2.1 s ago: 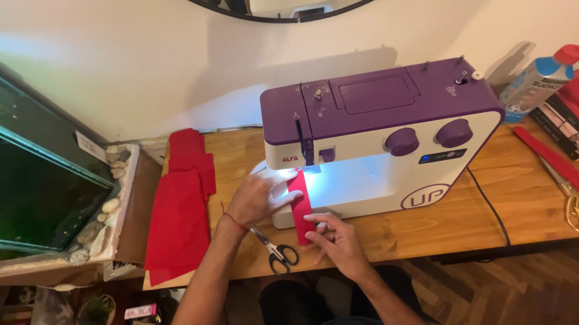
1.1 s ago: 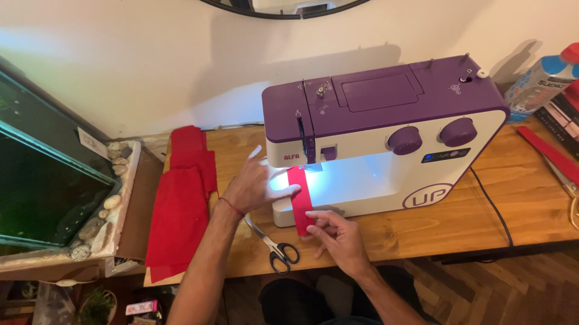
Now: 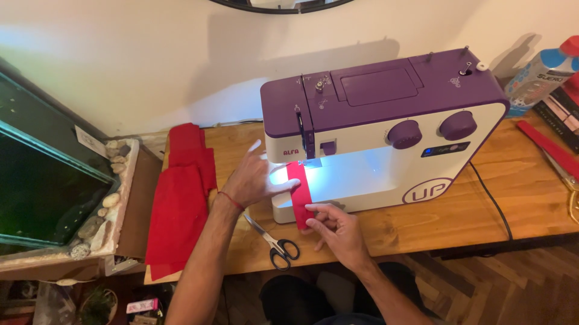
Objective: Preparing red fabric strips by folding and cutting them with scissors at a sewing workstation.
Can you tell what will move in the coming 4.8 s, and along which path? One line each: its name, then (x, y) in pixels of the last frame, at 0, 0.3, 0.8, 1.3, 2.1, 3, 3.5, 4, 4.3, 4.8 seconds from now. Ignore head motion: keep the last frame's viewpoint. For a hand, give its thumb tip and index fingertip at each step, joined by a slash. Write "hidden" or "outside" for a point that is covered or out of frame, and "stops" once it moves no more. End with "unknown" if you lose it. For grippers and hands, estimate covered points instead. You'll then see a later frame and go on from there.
folded red fabric strip: (300, 196) (300, 195) (300, 195) (300, 195) (299, 190) (299, 186) (298, 183) (297, 180) (295, 176) (296, 175)
left hand: (300, 184)/(294, 168) (299, 184)/(292, 172) (299, 185)/(294, 166) (298, 181)/(292, 168) (299, 180)/(291, 167) (295, 177)/(292, 154) (296, 172)/(295, 149) (294, 170)/(294, 143) (299, 183)/(296, 165) (299, 193)/(295, 153)
right hand: (308, 224)/(305, 208) (308, 224)/(305, 209) (308, 222)/(305, 207) (308, 223)/(304, 208) (300, 200)/(310, 194) (303, 196)/(312, 192) (303, 195)/(309, 187) (304, 198)/(310, 196) (304, 197)/(309, 196) (306, 201)/(313, 201)

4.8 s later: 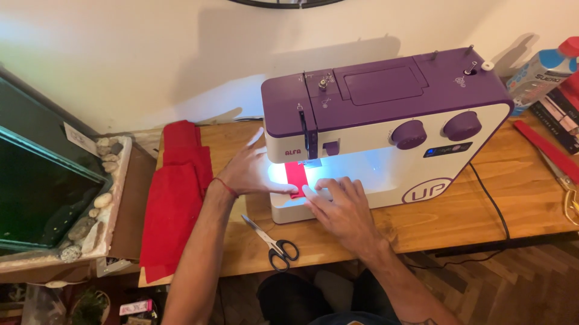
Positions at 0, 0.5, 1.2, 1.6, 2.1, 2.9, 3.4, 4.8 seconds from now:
folded red fabric strip: (296, 175) (295, 172) (297, 168) (296, 167) (296, 166) (296, 165) (295, 163) hidden
left hand: (299, 194)/(295, 153) (298, 190)/(297, 150) (295, 185)/(294, 152) (299, 182)/(296, 144) (291, 176)/(293, 137) (291, 170)/(299, 152) (275, 151)/(286, 152) (279, 159)/(279, 151)
right hand: (307, 202)/(313, 202) (307, 203)/(314, 203) (307, 200)/(319, 201) (306, 197)/(318, 198) (305, 195)/(315, 193) (305, 193)/(309, 174) (332, 182)/(351, 158) (285, 267)/(282, 257)

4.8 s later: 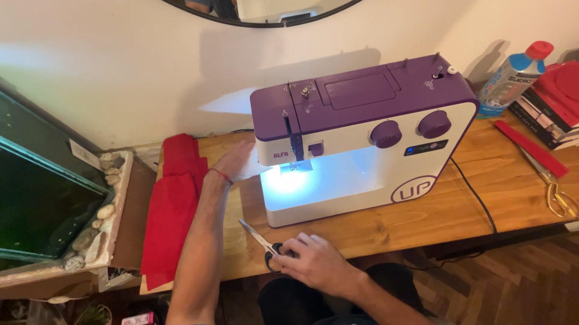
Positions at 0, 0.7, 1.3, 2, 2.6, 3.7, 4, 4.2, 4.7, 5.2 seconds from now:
folded red fabric strip: hidden (270, 166) (248, 188) (252, 182) (253, 193) (280, 231) (289, 232) (281, 219) (280, 227) (250, 221)
black-handled scissors: (268, 246) (268, 246) (267, 248) (305, 230) (292, 217) (351, 209) (360, 209) (380, 216) (310, 258) (294, 249)
left hand: (272, 165)/(272, 158) (277, 167)/(278, 150) (248, 185)/(249, 185) (258, 179)/(257, 181) (264, 189)/(261, 190) (303, 232)/(290, 208) (296, 223)/(298, 219) (293, 211)/(290, 207) (301, 223)/(295, 221) (274, 216)/(267, 217)
right hand: (280, 266)/(277, 256) (321, 153)/(319, 145) (276, 267)/(282, 261) (308, 236)/(293, 244) (293, 218)/(285, 232) (302, 219)/(316, 209) (313, 213)/(330, 201) (343, 229)/(347, 230) (309, 275)/(306, 286) (285, 268)/(294, 264)

